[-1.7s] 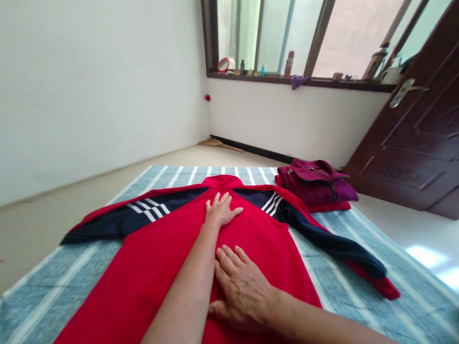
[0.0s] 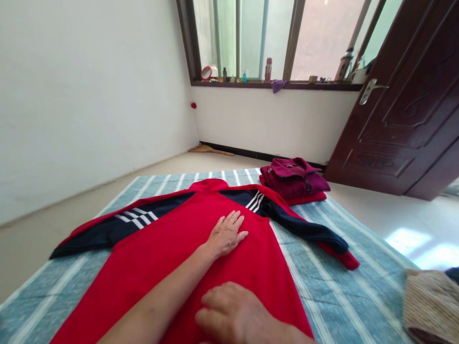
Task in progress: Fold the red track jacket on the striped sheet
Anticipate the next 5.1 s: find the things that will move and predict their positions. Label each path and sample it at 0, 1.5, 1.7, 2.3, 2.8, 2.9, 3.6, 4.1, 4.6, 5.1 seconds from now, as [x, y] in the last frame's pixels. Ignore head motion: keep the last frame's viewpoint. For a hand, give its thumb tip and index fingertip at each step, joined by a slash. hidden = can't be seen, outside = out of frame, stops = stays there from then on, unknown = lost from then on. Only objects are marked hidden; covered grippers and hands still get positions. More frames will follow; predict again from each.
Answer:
right hand: outside/[202, 339] [263, 215]/[270, 213] [262, 218]/[265, 211] [251, 216]/[252, 206] [248, 217]/[246, 216] [249, 219]/[247, 218] [253, 215]/[251, 215] [257, 213]/[254, 209] [262, 203]/[257, 204] [261, 212]/[257, 199]

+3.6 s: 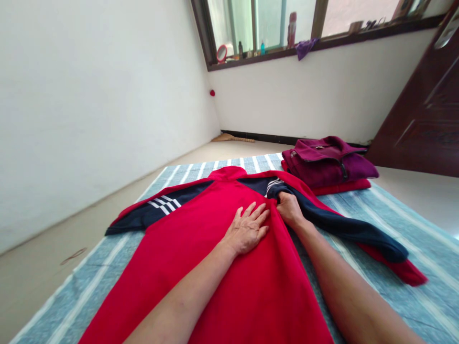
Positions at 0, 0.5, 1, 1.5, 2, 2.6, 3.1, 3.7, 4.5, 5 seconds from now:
red track jacket with navy sleeves: [222, 236] [222, 236] [223, 236] [222, 235] [222, 235] [221, 235] [219, 235] [218, 241] [217, 253] [220, 261]
left hand: [268, 228]/[272, 212] [268, 228]/[269, 213] [270, 211]/[267, 213] [268, 212]/[267, 203] [270, 212]/[266, 201] [274, 212]/[265, 198] [275, 211]/[269, 198] [282, 208]/[270, 196] [295, 215]/[288, 205] [303, 219]/[288, 203]
right hand: [273, 204]/[271, 203] [277, 202]/[274, 197] [283, 191]/[277, 192] [282, 201]/[278, 186] [280, 200]/[280, 184] [283, 202]/[280, 187] [282, 206]/[284, 199] [298, 242]/[296, 241] [319, 321]/[317, 283] outside/[331, 320]

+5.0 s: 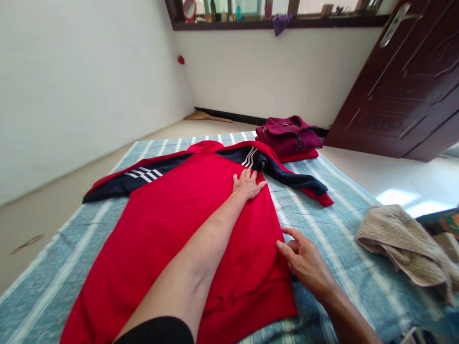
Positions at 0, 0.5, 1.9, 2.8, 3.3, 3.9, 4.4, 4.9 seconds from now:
red track jacket with navy sleeves: [201, 205] [202, 204] [203, 221] [201, 218] [198, 219] [193, 218] [189, 216] [187, 214]
left hand: [266, 181]/[256, 172] [266, 181]/[257, 172] [70, 342]/outside outside [88, 296]/[92, 303] [95, 274]/[95, 280] [111, 252]/[114, 242] [110, 249]/[120, 235]
right hand: [278, 242]/[276, 232] [288, 257]/[284, 237] unknown

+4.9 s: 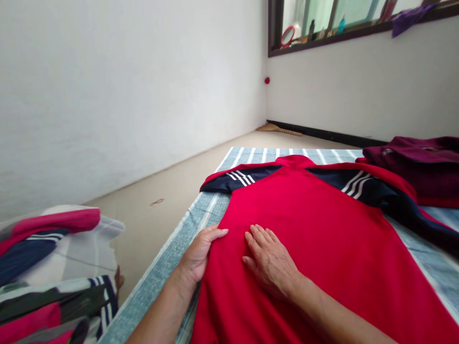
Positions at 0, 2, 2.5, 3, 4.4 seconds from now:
right hand: [245, 258]/[244, 235] [248, 250]/[248, 225] [247, 250]/[247, 226] [246, 252]/[245, 227] [238, 272]/[236, 246]

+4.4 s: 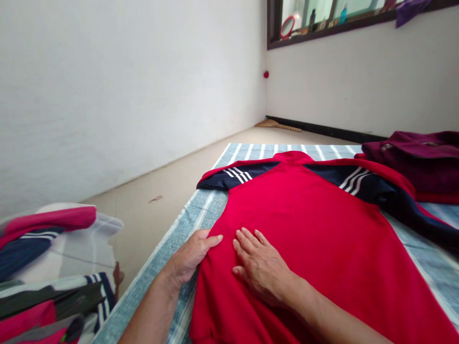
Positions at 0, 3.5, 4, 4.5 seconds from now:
red track jacket with navy sleeves: [294, 224] [303, 244] stops
left hand: [229, 239]/[235, 232] outside unknown
right hand: [232, 270]/[231, 244] [227, 266]/[233, 238] [238, 253]/[233, 239] [231, 265]/[231, 241]

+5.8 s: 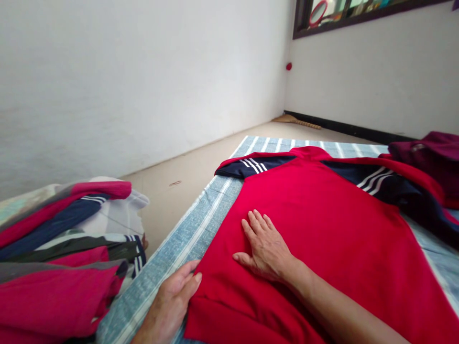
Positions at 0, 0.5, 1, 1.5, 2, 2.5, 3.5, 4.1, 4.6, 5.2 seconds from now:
red track jacket with navy sleeves: [310, 223] [310, 224] [311, 222] [314, 221] [315, 223] [309, 211] stops
left hand: [206, 271]/[206, 259] [208, 271]/[206, 257] [211, 270]/[211, 255] [215, 273]/[215, 258] [209, 268]/[208, 249] [205, 270]/[206, 256] [271, 225]/[257, 203] [269, 225]/[255, 203] [274, 207]/[262, 190] [273, 206]/[261, 190]
right hand: [232, 255]/[241, 221] [235, 248]/[243, 220] [226, 271]/[234, 234] [229, 280]/[234, 239] [240, 275]/[244, 240] [237, 295]/[245, 252] [345, 224]/[353, 209] stops

